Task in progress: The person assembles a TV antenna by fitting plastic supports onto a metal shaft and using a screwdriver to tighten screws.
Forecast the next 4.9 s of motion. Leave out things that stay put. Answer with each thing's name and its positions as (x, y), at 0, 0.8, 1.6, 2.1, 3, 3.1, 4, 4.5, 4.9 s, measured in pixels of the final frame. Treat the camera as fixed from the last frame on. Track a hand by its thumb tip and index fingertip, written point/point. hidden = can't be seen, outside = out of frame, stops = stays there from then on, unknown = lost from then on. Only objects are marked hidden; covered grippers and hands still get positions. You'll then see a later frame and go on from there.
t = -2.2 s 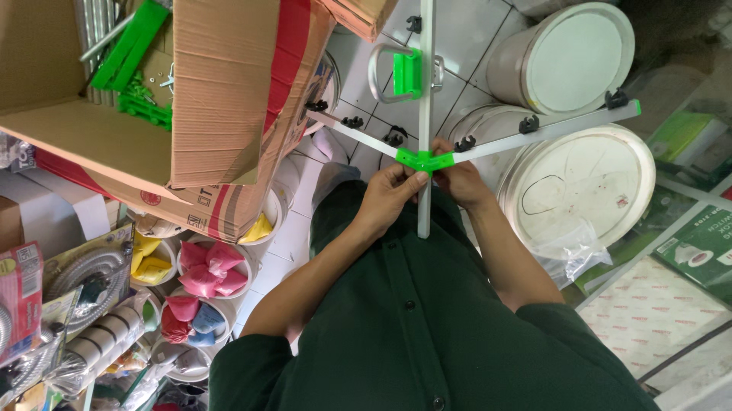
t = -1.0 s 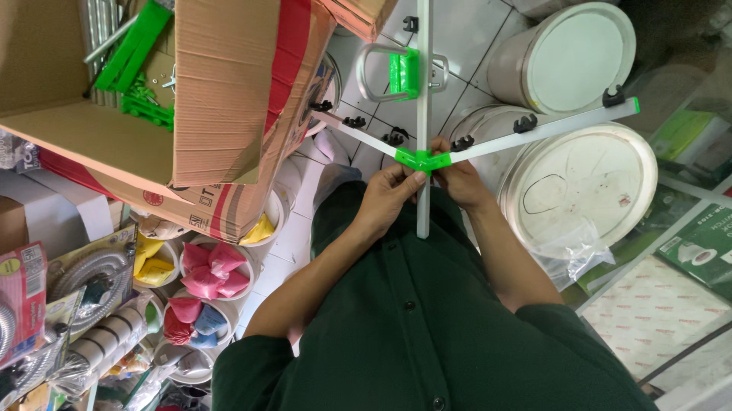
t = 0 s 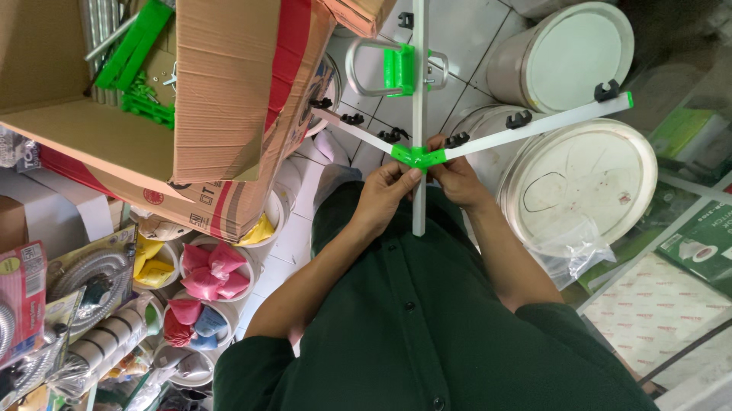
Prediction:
metal TV antenna with green plastic supports: (419, 118) (421, 117) (434, 114) (429, 113) (422, 114) stops
left hand: (415, 172)/(419, 178) (417, 174)/(420, 180) (387, 171)/(393, 163) (403, 161)/(405, 155) (411, 161)/(410, 158) (412, 161)/(412, 158) (411, 161)/(408, 157) stops
right hand: (428, 162)/(427, 155) (447, 155)/(424, 146) (436, 165)/(439, 128) (430, 173)/(440, 128) (421, 176)/(429, 133) (421, 177)/(428, 134) (419, 177)/(428, 133) (415, 176)/(419, 147) (415, 176)/(417, 147)

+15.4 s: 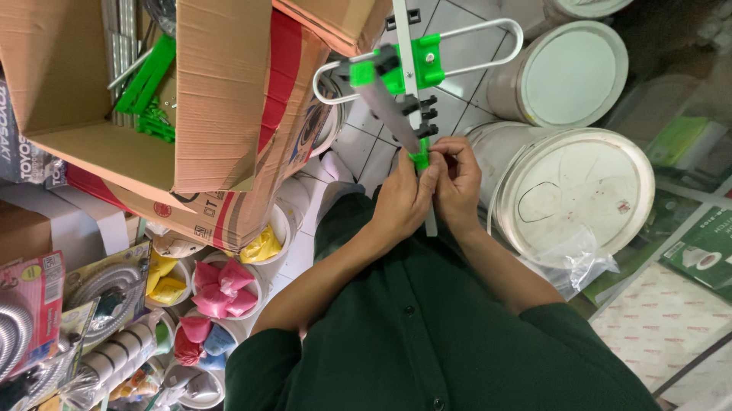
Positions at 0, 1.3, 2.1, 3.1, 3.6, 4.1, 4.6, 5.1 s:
metal TV antenna with green plastic supports: (414, 108) (380, 104) (386, 72) (386, 72) (386, 72) (386, 72) (386, 72) (390, 126)
screwdriver with American flag handle: hidden hidden hidden outside outside outside outside (403, 98)
left hand: (435, 167)/(421, 148) (388, 150)/(373, 144) (336, 130)/(331, 105) outside outside outside (315, 4)/outside (365, 178)/(337, 147)
right hand: (432, 154)/(432, 151) (388, 153)/(385, 135) (388, 128)/(394, 96) outside outside outside outside (452, 127)/(453, 114)

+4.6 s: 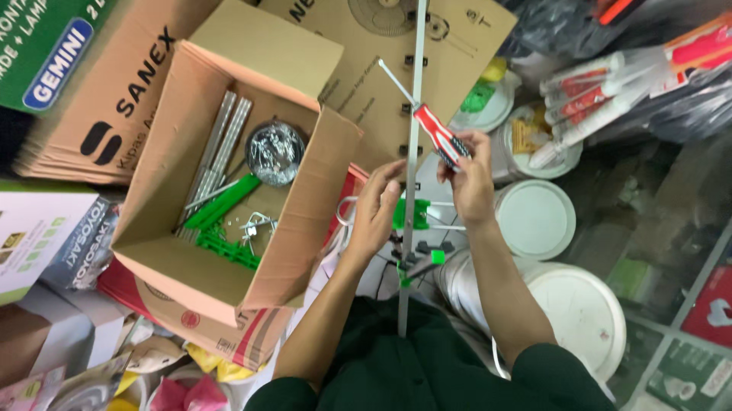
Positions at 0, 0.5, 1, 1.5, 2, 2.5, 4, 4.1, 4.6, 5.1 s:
metal TV antenna with green plastic supports: (408, 234) (412, 256) (409, 254) stops
screwdriver with American flag handle: (430, 122) (451, 250) (457, 277) (493, 304) (488, 312) stops
left hand: (395, 185)/(400, 165) (412, 314)/(389, 285) (421, 319)/(409, 300) (423, 324)/(409, 302) (421, 320)/(409, 301) (421, 320)/(409, 301) (406, 312)/(410, 301) (406, 309)/(408, 301) stops
right hand: (462, 158)/(462, 136) (486, 272)/(485, 261) (488, 295)/(488, 285) (541, 306)/(536, 300) (531, 304)/(526, 301) (528, 301)/(522, 298) (517, 308)/(519, 293) (516, 310)/(519, 293) (516, 295)/(514, 288) (514, 296)/(515, 294)

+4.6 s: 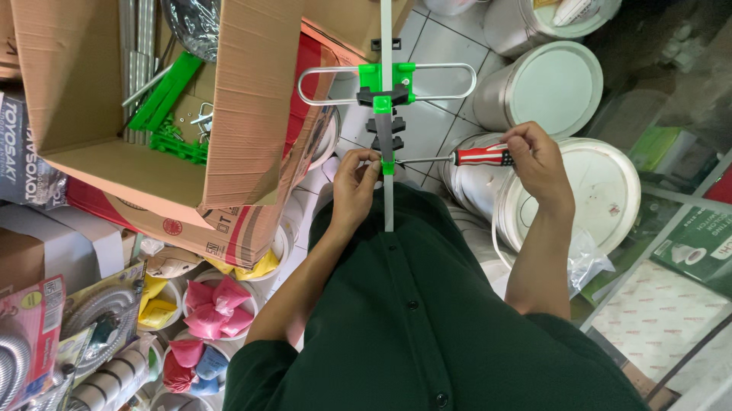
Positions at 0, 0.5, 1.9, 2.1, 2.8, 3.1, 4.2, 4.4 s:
right hand: (506, 141)/(505, 135) (504, 144)/(506, 143) (505, 149)/(504, 139) (501, 145)/(506, 144) (506, 158)/(508, 141) (511, 148)/(511, 141) (504, 154)/(510, 139) (506, 156)/(511, 142)

